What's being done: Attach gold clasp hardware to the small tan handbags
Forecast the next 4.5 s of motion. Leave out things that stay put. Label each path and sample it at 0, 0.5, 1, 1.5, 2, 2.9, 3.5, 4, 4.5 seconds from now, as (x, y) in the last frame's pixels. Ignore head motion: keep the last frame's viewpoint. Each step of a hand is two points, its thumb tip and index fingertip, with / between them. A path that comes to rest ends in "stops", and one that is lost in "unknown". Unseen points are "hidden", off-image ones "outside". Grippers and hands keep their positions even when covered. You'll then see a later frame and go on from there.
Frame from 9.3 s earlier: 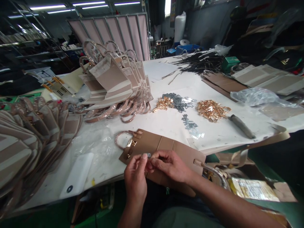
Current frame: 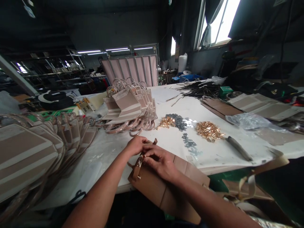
tan handbag panel with handles and gold clasp: (166, 184) (171, 185) (173, 188) (173, 187) (174, 188) (178, 188) (178, 188) (180, 188) (180, 187)
left hand: (153, 145)/(148, 148) (159, 147)/(152, 152) (161, 146)/(153, 151) (162, 148)/(155, 153) (161, 151)/(157, 152) (161, 152)/(157, 152) (161, 153)/(160, 154) (165, 151)/(160, 154) (167, 152)/(162, 153)
right hand: (147, 158)/(146, 159) (163, 145)/(163, 148) (166, 152)/(164, 154) (165, 153)/(164, 155) (167, 154)/(165, 155) (168, 155)/(166, 157) (169, 155)/(166, 156) (171, 155)/(168, 155) (172, 155)/(170, 156)

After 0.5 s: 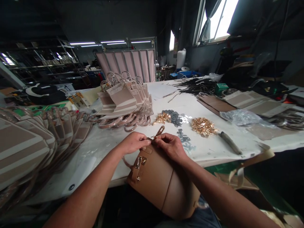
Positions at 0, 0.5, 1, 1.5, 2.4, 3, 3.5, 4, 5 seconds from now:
tan handbag panel with handles and gold clasp: (162, 179) (164, 181) (163, 180) (165, 181) (168, 181) (169, 181) stops
left hand: (152, 142)/(145, 147) (154, 141)/(146, 146) (154, 143)/(148, 147) (154, 145)/(150, 147) (154, 147)/(150, 147) (154, 147)/(153, 149) (158, 146)/(152, 148) (160, 147)/(155, 148) (160, 146)/(156, 149)
right hand: (156, 140)/(156, 143) (158, 146)/(157, 148) (158, 148)/(156, 149) (159, 148)/(157, 149) (161, 150)/(159, 151) (161, 150)/(159, 151) (163, 150)/(161, 150) (164, 150)/(162, 151) (165, 149)/(167, 156)

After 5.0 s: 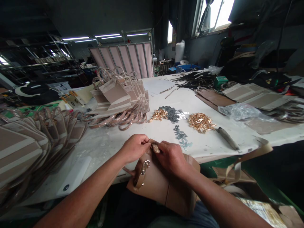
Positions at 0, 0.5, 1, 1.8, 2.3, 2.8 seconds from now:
tan handbag panel with handles and gold clasp: (163, 181) (163, 183) (161, 189) (165, 191) (160, 188) (144, 187)
left hand: (152, 146)/(148, 148) (151, 147)/(149, 152) (152, 148)/(150, 154) (157, 149)/(153, 155) (153, 156)/(151, 160) (136, 150)/(139, 146)
right hand: (158, 148)/(160, 156) (156, 151)/(159, 145) (158, 150)/(159, 153) (158, 152)/(163, 154) unknown

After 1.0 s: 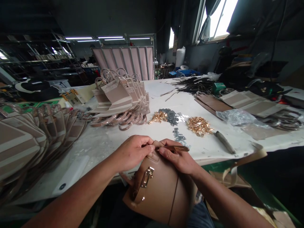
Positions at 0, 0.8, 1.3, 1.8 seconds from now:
tan handbag panel with handles and gold clasp: (161, 187) (166, 189) (160, 187) (145, 185)
left hand: (154, 148)/(152, 154) (158, 149)/(154, 154) (155, 156)/(152, 159) (139, 149)/(141, 145)

